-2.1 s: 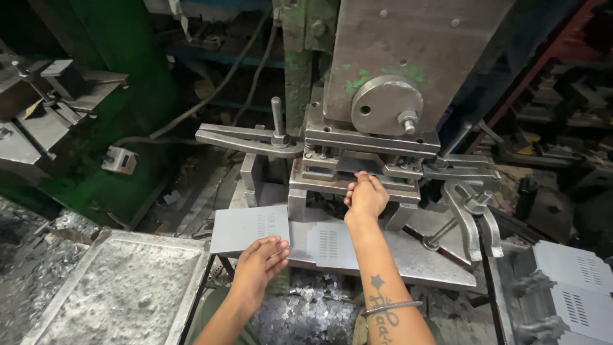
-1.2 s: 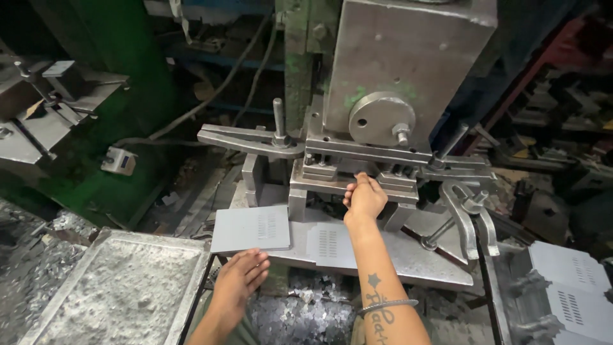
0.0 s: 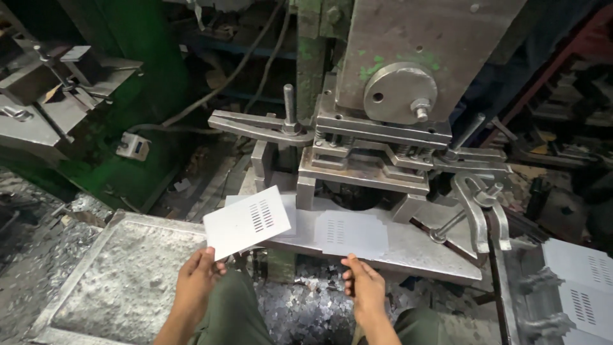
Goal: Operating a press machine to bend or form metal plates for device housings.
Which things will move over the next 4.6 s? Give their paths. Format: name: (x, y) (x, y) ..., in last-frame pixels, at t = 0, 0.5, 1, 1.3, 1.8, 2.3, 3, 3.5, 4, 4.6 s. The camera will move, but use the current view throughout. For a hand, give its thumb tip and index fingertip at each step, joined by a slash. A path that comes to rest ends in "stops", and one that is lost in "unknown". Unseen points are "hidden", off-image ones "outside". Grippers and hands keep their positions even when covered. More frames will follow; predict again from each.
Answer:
grey slotted metal plate: (247, 222) (364, 184) (373, 156) (372, 156) (368, 157) (369, 156) (347, 289) (363, 180) (372, 156) (372, 155)
left hand: (211, 250)/(221, 251) (317, 182)/(325, 189) (278, 229)/(287, 226) (286, 232)/(295, 231) (265, 240)/(274, 239) (260, 244)/(269, 242) (310, 244)/(313, 251) (316, 171)/(324, 178) (296, 227)/(303, 229) (301, 236)/(311, 238)
right hand: (352, 257)/(343, 262) (363, 205)/(355, 205) (364, 163)/(359, 161) (364, 163)/(361, 162) (368, 164)/(363, 163) (371, 161)/(365, 162) (373, 263)/(371, 270) (365, 198)/(361, 200) (363, 161)/(358, 164) (373, 163)/(367, 164)

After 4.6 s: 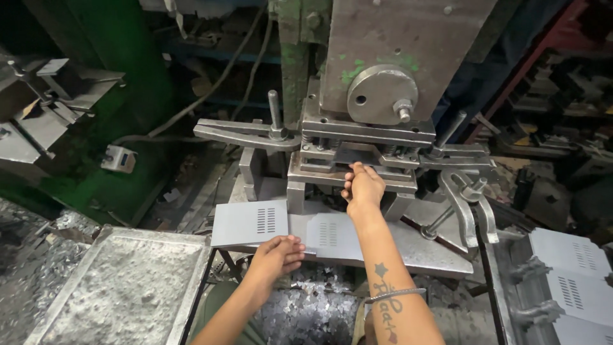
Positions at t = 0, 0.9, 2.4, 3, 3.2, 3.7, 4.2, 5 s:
grey slotted metal plate: (357, 156) (344, 189) (338, 236) stops
grey slotted metal plate: (250, 222) (250, 222) (250, 222) (248, 227) (248, 231) (240, 230) (238, 227) (249, 211)
left hand: (290, 240)/(301, 242) (260, 246)/(268, 243) (214, 243)/(211, 241) (215, 246)/(215, 251) (222, 254)/(228, 256) (211, 247)/(220, 251) (197, 255)/(202, 254) (212, 225)/(198, 233)
right hand: (359, 164)/(353, 165) (362, 205)/(357, 211) (353, 262)/(341, 271) (342, 273)/(331, 282) (342, 273)/(331, 282) (342, 278)/(330, 287) (337, 282)/(326, 291) (343, 289)/(333, 297)

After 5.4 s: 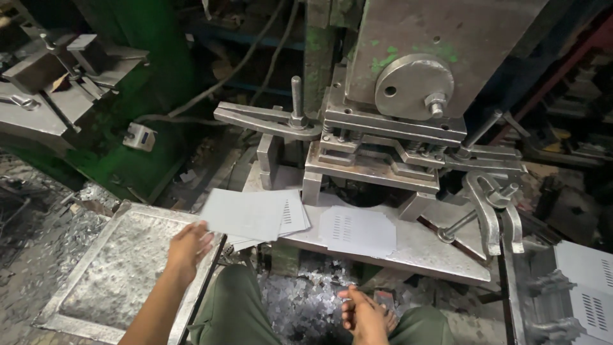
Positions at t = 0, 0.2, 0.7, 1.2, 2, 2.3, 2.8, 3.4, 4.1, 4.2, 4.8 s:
grey slotted metal plate: (241, 215) (217, 215) (306, 196) (383, 180) (379, 151) (378, 150) (379, 149) (378, 151) (357, 247) (360, 255) (375, 171)
left hand: (200, 226)/(201, 225) (170, 220)/(179, 222) (250, 206)/(256, 201) (338, 194)/(345, 190) (299, 236)/(308, 232) (310, 234)/(320, 233) (297, 239)/(307, 240) (291, 244)/(301, 244) (306, 205)/(320, 216) (322, 214)/(328, 221) (338, 178)/(340, 180)
right hand: (352, 288)/(341, 296) (353, 287)/(341, 296) (348, 270)/(336, 269) (383, 198)/(378, 205) (367, 160)/(364, 156) (376, 158)/(370, 159) (377, 157)/(371, 157) (376, 157)/(369, 157) (390, 239)/(383, 237) (388, 239)/(382, 243) (376, 186)/(370, 194)

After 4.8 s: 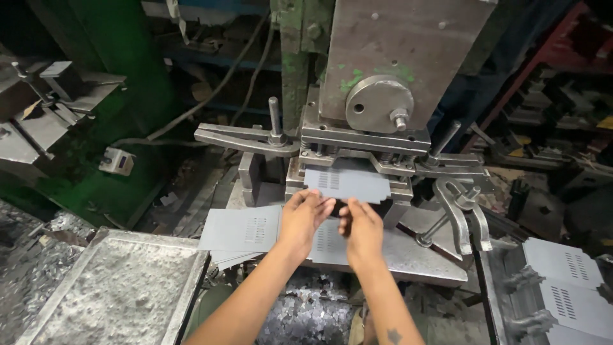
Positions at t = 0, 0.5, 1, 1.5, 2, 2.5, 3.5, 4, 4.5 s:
grey slotted metal plate: (347, 183) (353, 161) (349, 161) (357, 165) (359, 191) (340, 238) stops
grey slotted metal plate: (239, 230) (239, 230) (239, 230) (239, 230) (219, 240) (293, 226) (355, 164) stops
left hand: (317, 192)/(319, 193) (277, 241)/(284, 238) (276, 240)/(282, 237) (199, 241)/(186, 247) (174, 268)/(181, 264) (241, 240)/(251, 236) (268, 238)/(275, 237) (270, 245)/(280, 245) (269, 249)/(279, 249)
right hand: (353, 197)/(348, 206) (350, 169)/(346, 171) (352, 171)/(348, 171) (353, 171)/(348, 171) (354, 214)/(350, 214) (332, 275)/(324, 277) (347, 170)/(341, 173) (349, 170)/(343, 173) (351, 170)/(346, 170)

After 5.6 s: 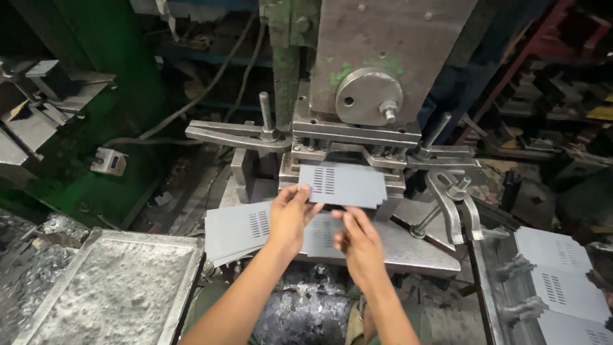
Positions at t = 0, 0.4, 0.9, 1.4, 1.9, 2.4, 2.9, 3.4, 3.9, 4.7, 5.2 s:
grey slotted metal plate: (342, 185) (347, 159) (345, 158) (340, 156) (347, 163) (344, 158) (337, 236) stops
grey slotted metal plate: (239, 229) (239, 229) (239, 229) (239, 229) (239, 229) (237, 234) (238, 229) (236, 226) (236, 214) (227, 212) (240, 234)
left hand: (304, 187)/(306, 188) (284, 213)/(292, 216) (249, 227)/(258, 226) (265, 215)/(273, 212) (236, 219)/(231, 217) (204, 256)/(206, 257) (209, 261)/(210, 266) (201, 254)/(202, 255) (195, 236)/(197, 241) (191, 228)/(192, 229) (201, 248)/(200, 250)
right hand: (349, 216)/(343, 209) (338, 169)/(339, 168) (345, 165)/(340, 165) (341, 164)/(335, 164) (346, 165)/(342, 166) (344, 171)/(343, 170) (335, 273)/(325, 287) (337, 294)/(328, 302) (336, 298)/(328, 303) (335, 299)/(326, 307) (337, 303)/(329, 314)

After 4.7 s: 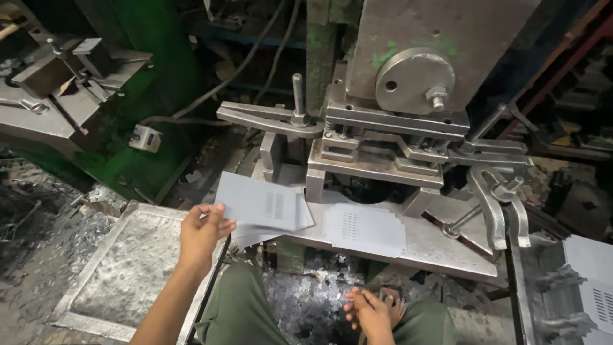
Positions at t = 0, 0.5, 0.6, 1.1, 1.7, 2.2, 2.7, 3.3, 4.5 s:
grey slotted metal plate: (257, 202) (267, 225) (266, 225) (260, 191) (259, 210) (259, 210) (262, 207) (250, 208) (387, 162)
left hand: (217, 209)/(218, 210) (226, 229)/(225, 231) (225, 228)/(225, 232) (215, 198)/(219, 200) (224, 226)/(222, 229) (214, 224)/(217, 231) (224, 218)/(223, 222) (208, 224)/(211, 227) (327, 200)/(330, 178)
right hand: (357, 291)/(348, 298) (358, 295)/(350, 305) (357, 295)/(349, 303) (355, 296)/(347, 301) (361, 302)/(354, 310) (360, 300)/(351, 310) (360, 306)/(352, 313) (362, 309)/(353, 315) (379, 174)/(370, 177)

